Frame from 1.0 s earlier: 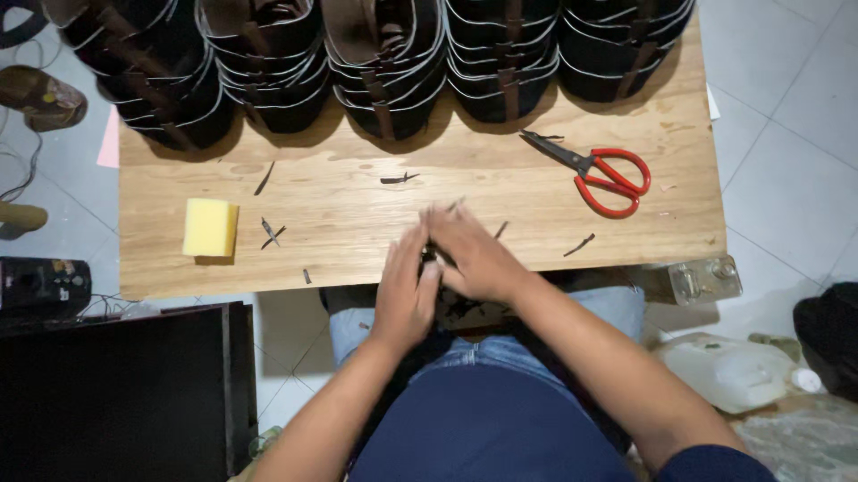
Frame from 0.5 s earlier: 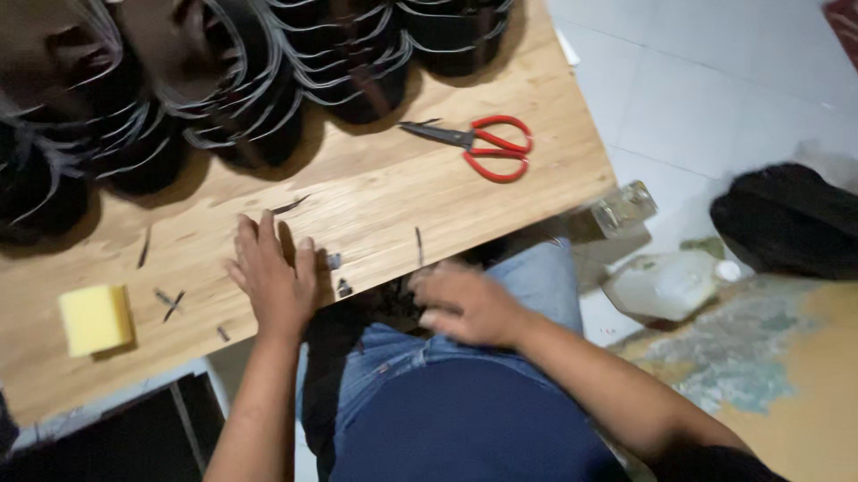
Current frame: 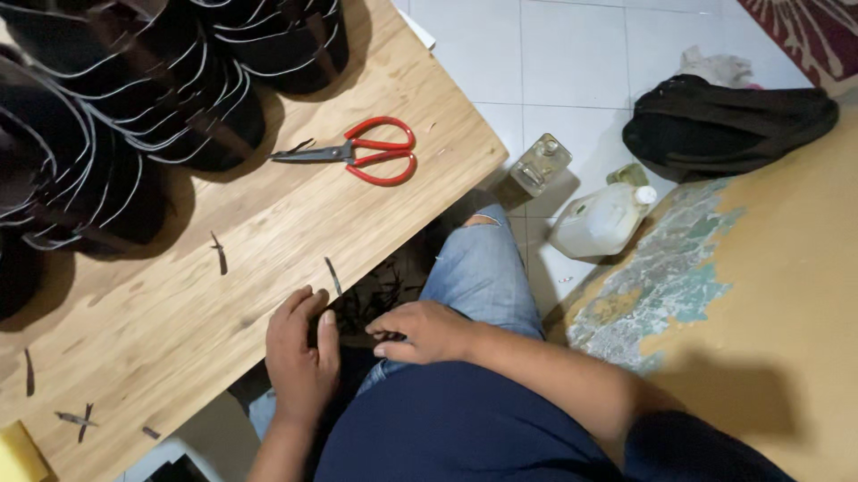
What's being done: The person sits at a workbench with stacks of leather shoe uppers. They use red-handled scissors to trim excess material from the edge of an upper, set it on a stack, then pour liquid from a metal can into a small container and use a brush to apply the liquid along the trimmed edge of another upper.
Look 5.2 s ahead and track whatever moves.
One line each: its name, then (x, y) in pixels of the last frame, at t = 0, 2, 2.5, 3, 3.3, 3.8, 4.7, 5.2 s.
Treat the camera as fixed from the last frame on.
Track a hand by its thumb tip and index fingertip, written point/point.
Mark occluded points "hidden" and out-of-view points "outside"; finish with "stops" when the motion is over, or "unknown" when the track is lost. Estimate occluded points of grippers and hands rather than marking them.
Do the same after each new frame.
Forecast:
small square glue container: (626, 177) (641, 144) (642, 139) (613, 80) (540, 70) (334, 167) (283, 169) (283, 169)
red-tipped brush: hidden (642, 155) (646, 149) (618, 106) (589, 60) (357, 158) (285, 136) (285, 136)
right hand: (381, 355)/(371, 329) (608, 116)/(618, 128) (610, 116)/(616, 124) (611, 83)/(618, 88) (561, 97)/(579, 83) (362, 206)/(352, 189) (349, 243)/(340, 210) (330, 186)/(325, 150)

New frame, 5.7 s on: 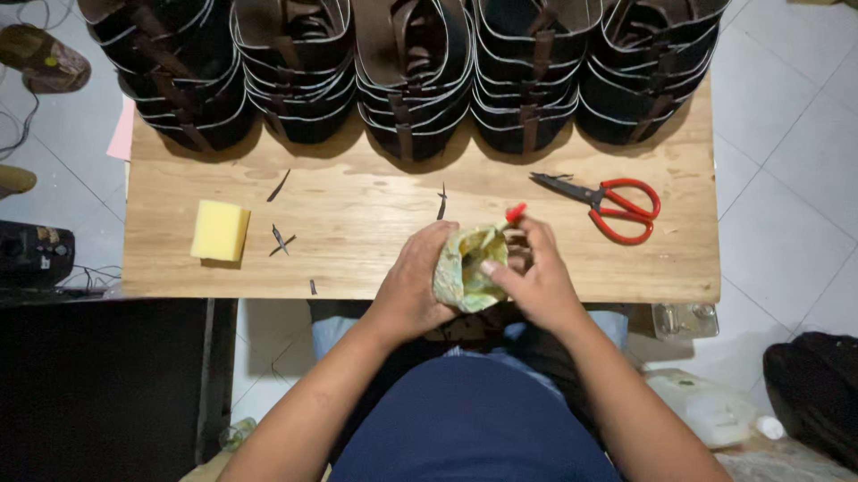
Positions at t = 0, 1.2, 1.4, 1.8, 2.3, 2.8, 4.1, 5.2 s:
small square glue container: (472, 268) (454, 214) (453, 213) (446, 213) (422, 215) (446, 211) (459, 203) (459, 203)
red-tipped brush: (499, 234) (524, 194) stops
rectangular metal can: (685, 320) (685, 320) (685, 320) (685, 320) (679, 321) (676, 319) (666, 430) (620, 351)
round metal cap: (704, 313) (704, 313) (704, 313) (704, 313) (704, 313) (702, 309) (642, 399) (530, 326)
left hand: (463, 305)/(451, 229) (467, 251)/(427, 171) (464, 247)/(428, 172) (448, 248)/(417, 178) (422, 260)/(416, 203) (452, 246)/(444, 204) (573, 405)/(582, 380) (521, 360)/(519, 352)
right hand: (491, 261)/(502, 221) (554, 178)/(548, 179) (549, 186)/(546, 178) (593, 223)/(592, 214) (705, 312)/(698, 308) (677, 288)/(678, 297) outside (627, 433)/(690, 349)

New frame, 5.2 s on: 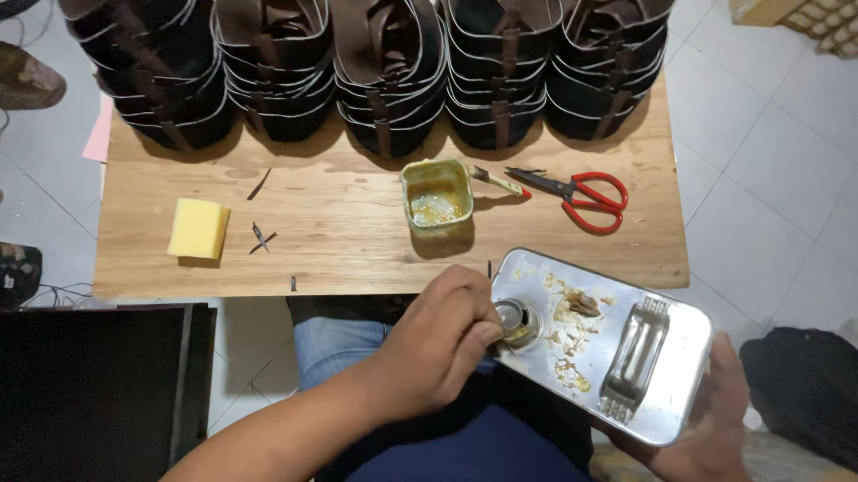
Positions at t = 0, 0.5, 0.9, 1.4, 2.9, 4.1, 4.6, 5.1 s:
rectangular metal can: (599, 345) (562, 280) (530, 187) (485, 134) (483, 141) (505, 177) (541, 189) (534, 204)
round metal cap: (508, 317) (343, 240) (307, 251) (358, 267) (379, 230) (413, 154) (417, 164) (439, 151)
left hand: (492, 330)/(490, 322) (304, 240)/(334, 233) (281, 259)/(299, 253) (333, 271)/(352, 275) (360, 233)/(369, 241) (401, 167)/(398, 160) (404, 177)/(402, 163) (415, 165)/(421, 159)
right hand: (604, 409)/(660, 321) (613, 344)/(670, 228) (589, 270)/(607, 110) (556, 214)/(539, 31) (542, 218)/(485, 101) (554, 241)/(570, 83) (567, 256)/(648, 105) (563, 270)/(625, 126)

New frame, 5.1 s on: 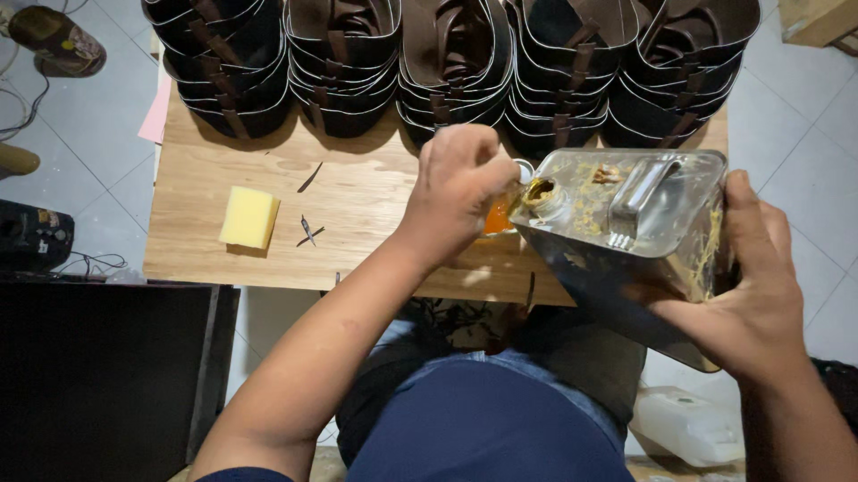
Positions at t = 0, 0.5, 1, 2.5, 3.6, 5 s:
rectangular metal can: (627, 238) (661, 263) (648, 268) (738, 194) (828, 418) (688, 400)
round metal cap: (521, 171) (518, 174) (514, 176) (692, 96) (847, 373) hidden
left hand: (498, 184)/(507, 179) (468, 222)/(471, 219) (496, 185)/(500, 177) (484, 251)/(478, 236) outside (675, 410)/(674, 411)
right hand: (639, 301)/(736, 173) (656, 331)/(792, 222) (638, 335)/(777, 244) (678, 317)/(812, 260) outside (648, 382)/(656, 389)

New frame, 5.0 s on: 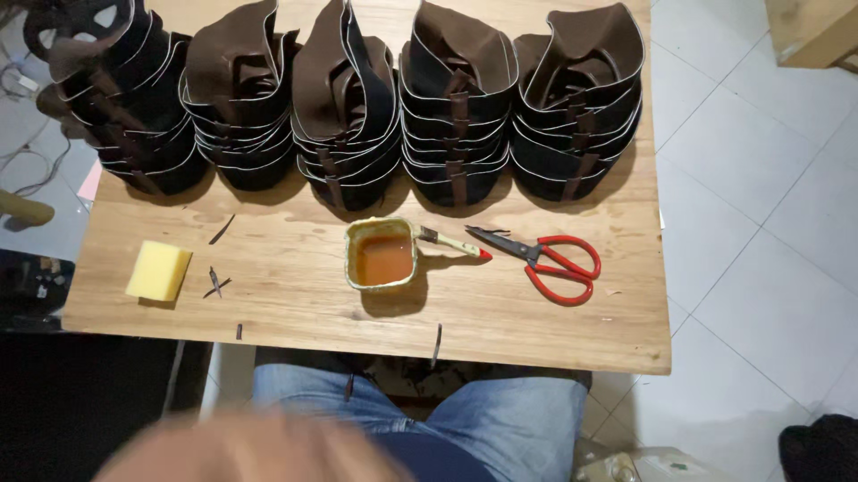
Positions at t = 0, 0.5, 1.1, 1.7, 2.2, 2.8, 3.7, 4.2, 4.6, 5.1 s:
small square glue container: (381, 256) (381, 256) (379, 256) (369, 258) (371, 257) (368, 257) stops
red-tipped brush: (454, 244) (454, 244) (461, 246) (450, 252) (433, 301) (455, 302) (467, 287) (450, 305) (544, 291) (537, 300)
left hand: outside (312, 272)/(297, 246) (381, 303)/(340, 214) (370, 293)/(341, 225) (359, 283)/(341, 225) (375, 292)/(342, 227) (371, 291)/(341, 227) (365, 283)/(341, 227) (372, 290)/(339, 227) (371, 292)/(342, 228)
right hand: (595, 449)/(607, 457) (618, 459)/(625, 478) (463, 278)/(466, 248) (420, 262)/(415, 247) (404, 315)/(403, 275) (437, 320)/(425, 300) (456, 290)/(435, 292) (420, 322)/(424, 299) (524, 329)/(513, 305) (488, 330)/(495, 312)

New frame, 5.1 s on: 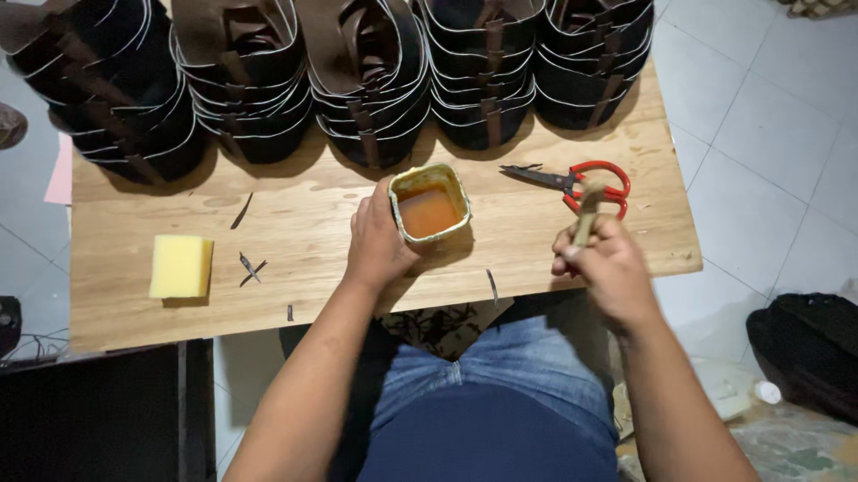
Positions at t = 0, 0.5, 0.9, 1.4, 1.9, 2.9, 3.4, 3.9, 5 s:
red-tipped brush: (586, 221) (589, 300) (609, 292) (610, 294) (640, 253) (567, 233) (545, 196) (539, 204) (496, 172)
black and brown leather shoe upper: (598, 11) (598, 11) (598, 11) (598, 11) (598, 11) (354, 211) (328, 275) (421, 299) (285, 310)
wooden workbench: (369, 141) (369, 141) (386, 140) stops
left hand: (436, 239)/(398, 179) (332, 308)/(343, 332) (311, 307)/(324, 305) (317, 307)/(328, 305) (316, 326)/(350, 335) (386, 261)/(412, 239) (377, 269)/(378, 260) (387, 281)/(401, 264) (359, 278)/(372, 258)
right hand: (569, 247)/(571, 230) (560, 294)/(551, 294) (572, 282)/(569, 273) (574, 283)/(571, 274) (607, 236)/(605, 249) (503, 229)/(479, 227) (538, 222)/(542, 195) (532, 208)/(555, 186) (481, 172)/(495, 162)

